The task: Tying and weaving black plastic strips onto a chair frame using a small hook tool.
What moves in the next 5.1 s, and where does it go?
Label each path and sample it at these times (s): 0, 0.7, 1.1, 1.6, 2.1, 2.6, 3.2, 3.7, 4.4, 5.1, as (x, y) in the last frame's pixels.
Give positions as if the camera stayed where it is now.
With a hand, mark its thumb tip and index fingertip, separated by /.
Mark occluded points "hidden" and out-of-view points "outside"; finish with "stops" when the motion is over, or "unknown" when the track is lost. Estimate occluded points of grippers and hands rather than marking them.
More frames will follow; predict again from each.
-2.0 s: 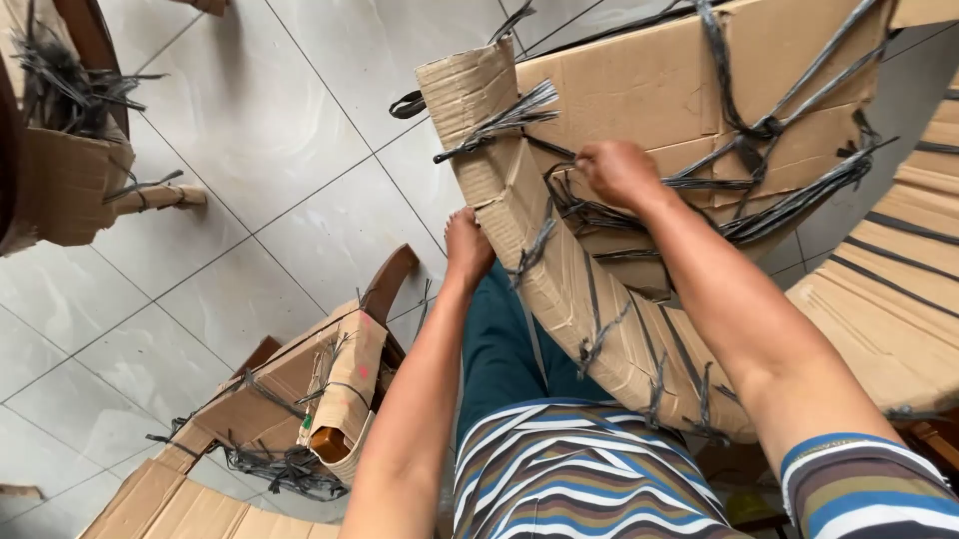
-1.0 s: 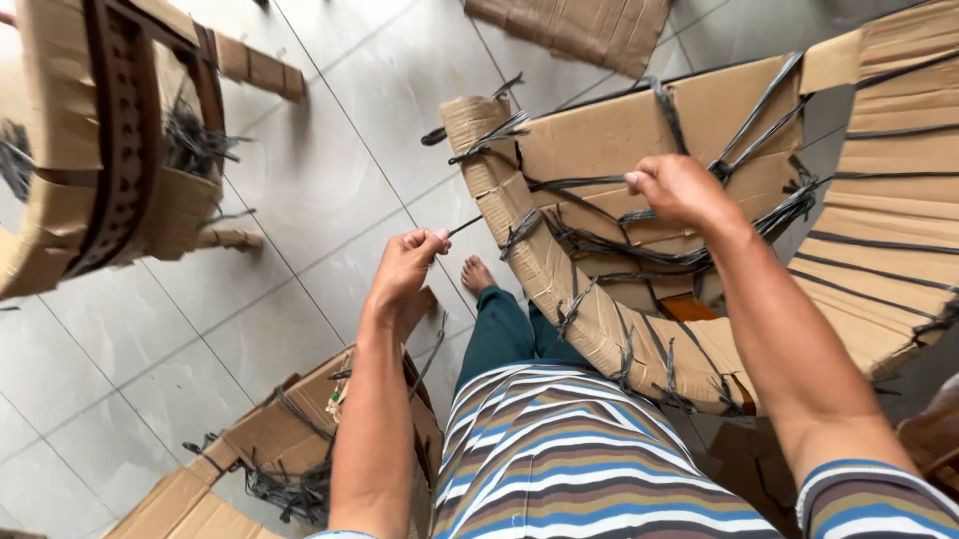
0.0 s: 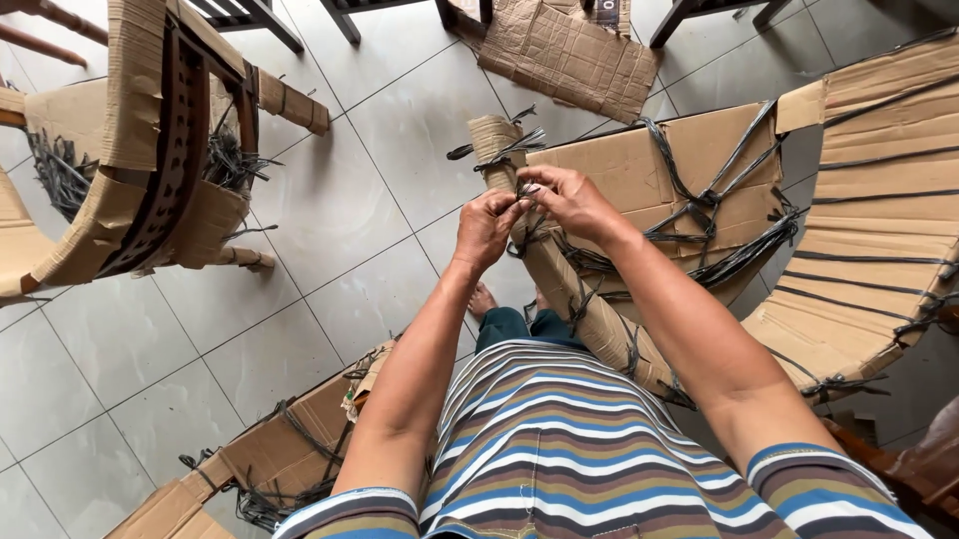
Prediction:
black plastic strip: (523, 193) (512, 197) (507, 190) (506, 193) (504, 195) (500, 200) (512, 209) (500, 217) (504, 207) (523, 201)
left hand: (530, 201)/(528, 200) (504, 185)/(509, 198) (506, 180)/(509, 199) (498, 176)/(505, 194) (502, 177)/(509, 197) (497, 182)/(502, 197) (512, 217)/(505, 220) (491, 230)/(491, 245) (506, 217)/(498, 221) (494, 188)/(507, 195)
right hand: (531, 188)/(517, 173) (523, 194)/(522, 200) (513, 205)/(507, 185) (516, 200)/(517, 190) (518, 206)/(510, 193) (511, 208)/(517, 217) (515, 211)/(514, 214) (508, 207)/(509, 209) (510, 201)/(510, 204) (545, 191)/(549, 203)

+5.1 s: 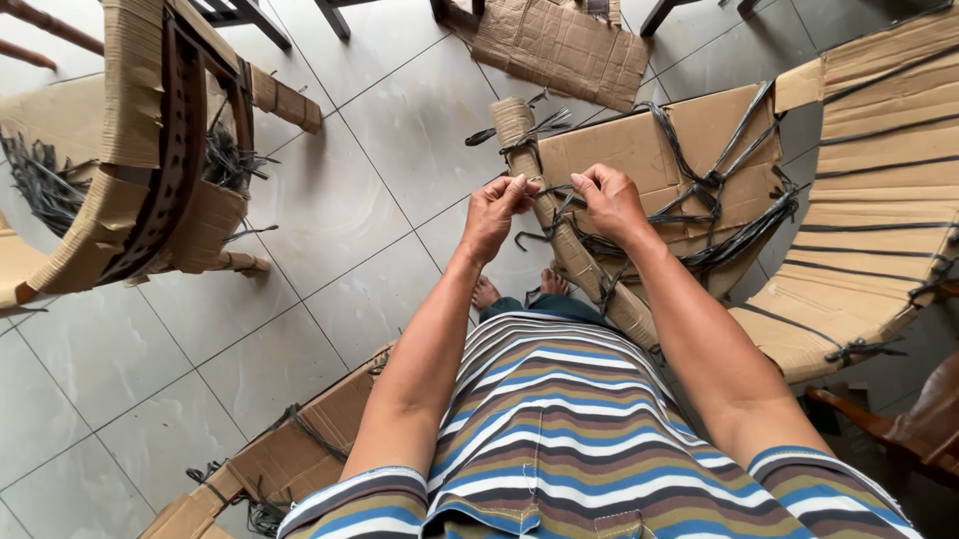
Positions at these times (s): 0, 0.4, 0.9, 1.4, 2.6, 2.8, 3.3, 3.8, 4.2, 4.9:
black plastic strip: (551, 189) (539, 187) (532, 182) (534, 185) (531, 180) (536, 188) (523, 207) (539, 196) (542, 188) (528, 183)
left hand: (525, 176)/(536, 183) (547, 192)/(552, 184) (544, 182)/(544, 179) (533, 178)/(535, 182) (535, 191)/(531, 179) (516, 186)/(506, 175) (514, 218)/(514, 220) (510, 203)/(510, 215) (535, 182)/(534, 191) (541, 191)/(539, 190)
right hand: (571, 178)/(575, 190) (544, 177)/(548, 185) (552, 177)/(539, 178) (556, 184)/(545, 183) (538, 170)/(533, 172) (557, 162)/(552, 167) (535, 182)/(541, 193) (583, 165)/(574, 176) (557, 173)/(564, 184) (543, 184)/(530, 185)

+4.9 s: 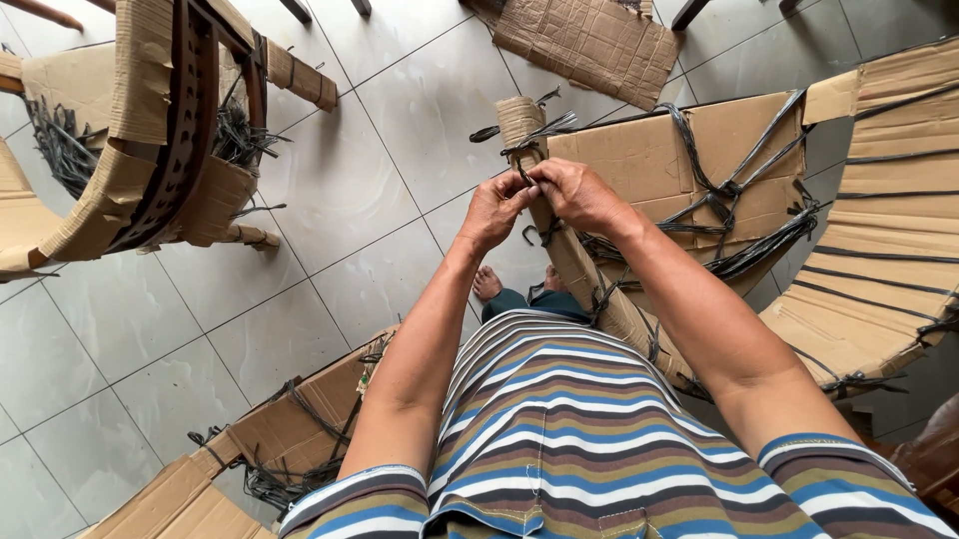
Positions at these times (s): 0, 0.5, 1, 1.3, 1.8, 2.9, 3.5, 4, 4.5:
left hand: (540, 189)/(538, 188) (530, 179)/(531, 183) (519, 172)/(528, 181) (527, 193)/(512, 164) (521, 196)/(514, 161) (521, 200)/(519, 201) (492, 296)/(484, 292) (518, 356)/(511, 359) (528, 335)/(523, 336)
right hand: (540, 184)/(526, 184) (546, 184)/(545, 188) (532, 186)/(533, 185) (533, 182)/(536, 181) (528, 188)/(526, 184) (533, 185)/(535, 185) (644, 232)/(642, 227) (635, 240)/(636, 232) (604, 240)/(611, 238)

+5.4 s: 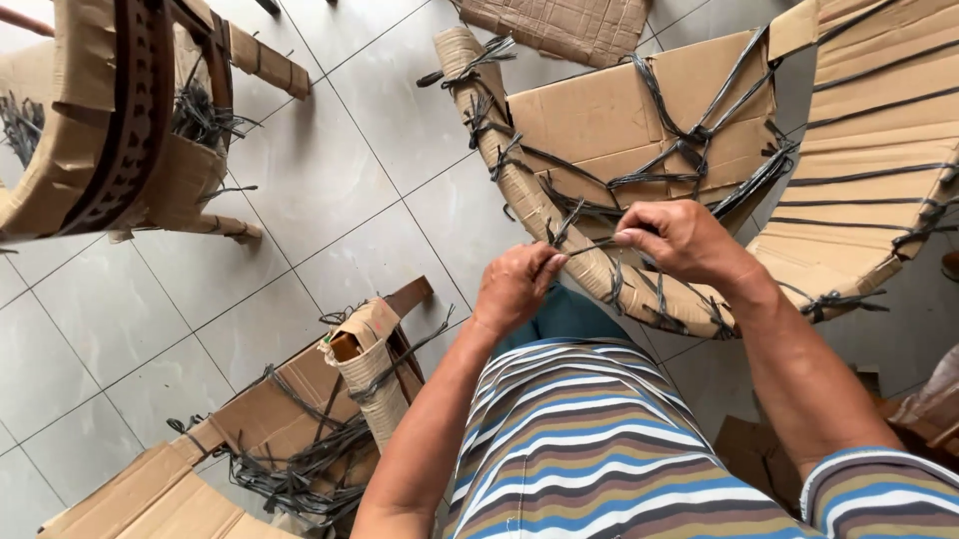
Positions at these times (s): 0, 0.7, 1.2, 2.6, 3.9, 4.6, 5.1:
black plastic strip: (587, 247) (632, 164) (556, 187) (547, 206) (529, 191) (514, 181) (532, 209)
left hand: (562, 258)/(558, 262) (498, 235)/(501, 239) (510, 220)/(518, 225) (545, 197)/(552, 189) (521, 188)/(525, 203) (511, 173)/(509, 179) (542, 219)/(527, 207)
right hand: (619, 238)/(622, 240) (654, 159)/(651, 159) (561, 192)/(557, 197) (552, 200)/(559, 205) (542, 204)/(527, 180) (537, 200)/(539, 205) (534, 211)/(538, 214)

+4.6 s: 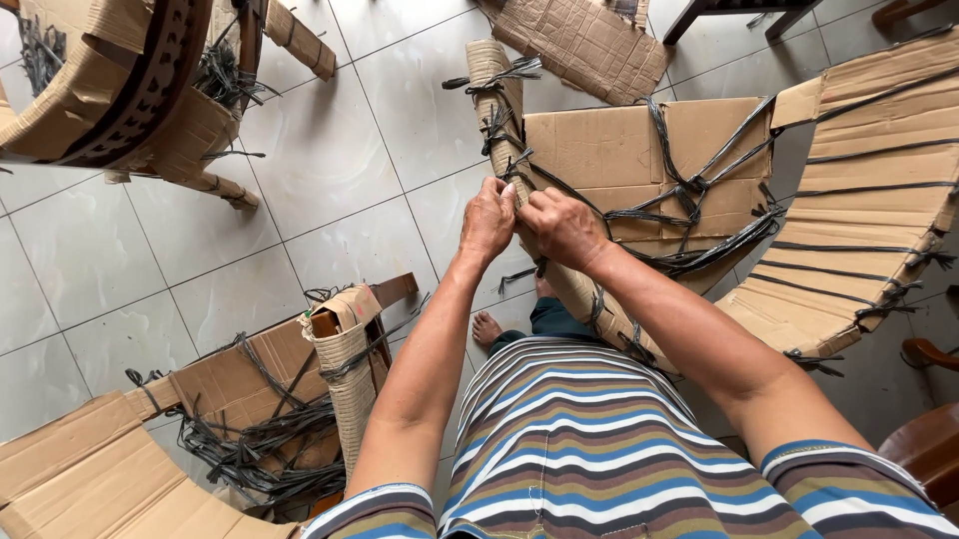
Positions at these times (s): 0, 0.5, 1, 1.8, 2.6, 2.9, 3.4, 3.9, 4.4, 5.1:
black plastic strip: (511, 195) (524, 225) (523, 225) (524, 222) (538, 213) (531, 206) (525, 206) (520, 206) (521, 201) (514, 212)
left hand: (509, 187)/(507, 192) (532, 236)/(519, 222) (524, 233)/(517, 239) (530, 229)/(521, 229) (529, 211)/(530, 210) (532, 216)/(535, 210) (529, 207)/(529, 207) (517, 203)/(521, 200) (518, 220)/(507, 185) (513, 225)/(508, 189)
right hand: (529, 217)/(531, 222) (525, 227)/(528, 231) (525, 225)/(527, 229) (525, 222)/(528, 227) (554, 211)/(555, 215) (537, 191)/(524, 192) (535, 210)/(530, 211) (528, 215)/(528, 212) (525, 211)/(526, 206) (521, 217)/(521, 214)

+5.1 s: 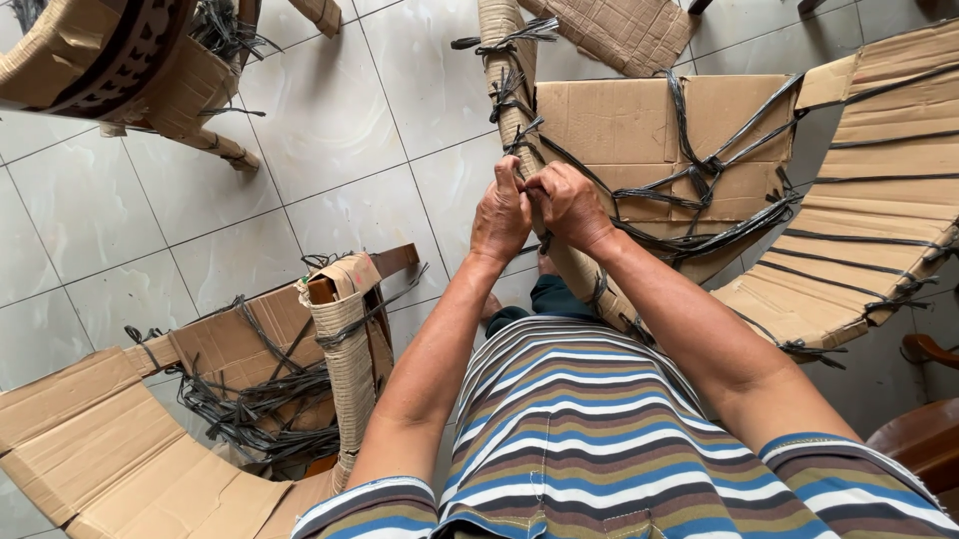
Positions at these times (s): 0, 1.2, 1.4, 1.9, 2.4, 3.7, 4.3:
left hand: (521, 199)/(518, 161) (522, 204)/(519, 204) (514, 212)/(513, 206) (479, 374)/(473, 373) (493, 352)/(491, 348) (581, 265)/(549, 263) (584, 263)/(553, 261)
right hand: (530, 191)/(530, 187) (551, 188)/(554, 191) (575, 185)/(572, 185) (656, 241)/(652, 246) (697, 252)/(695, 253) (637, 260)/(635, 246) (639, 250)/(639, 249)

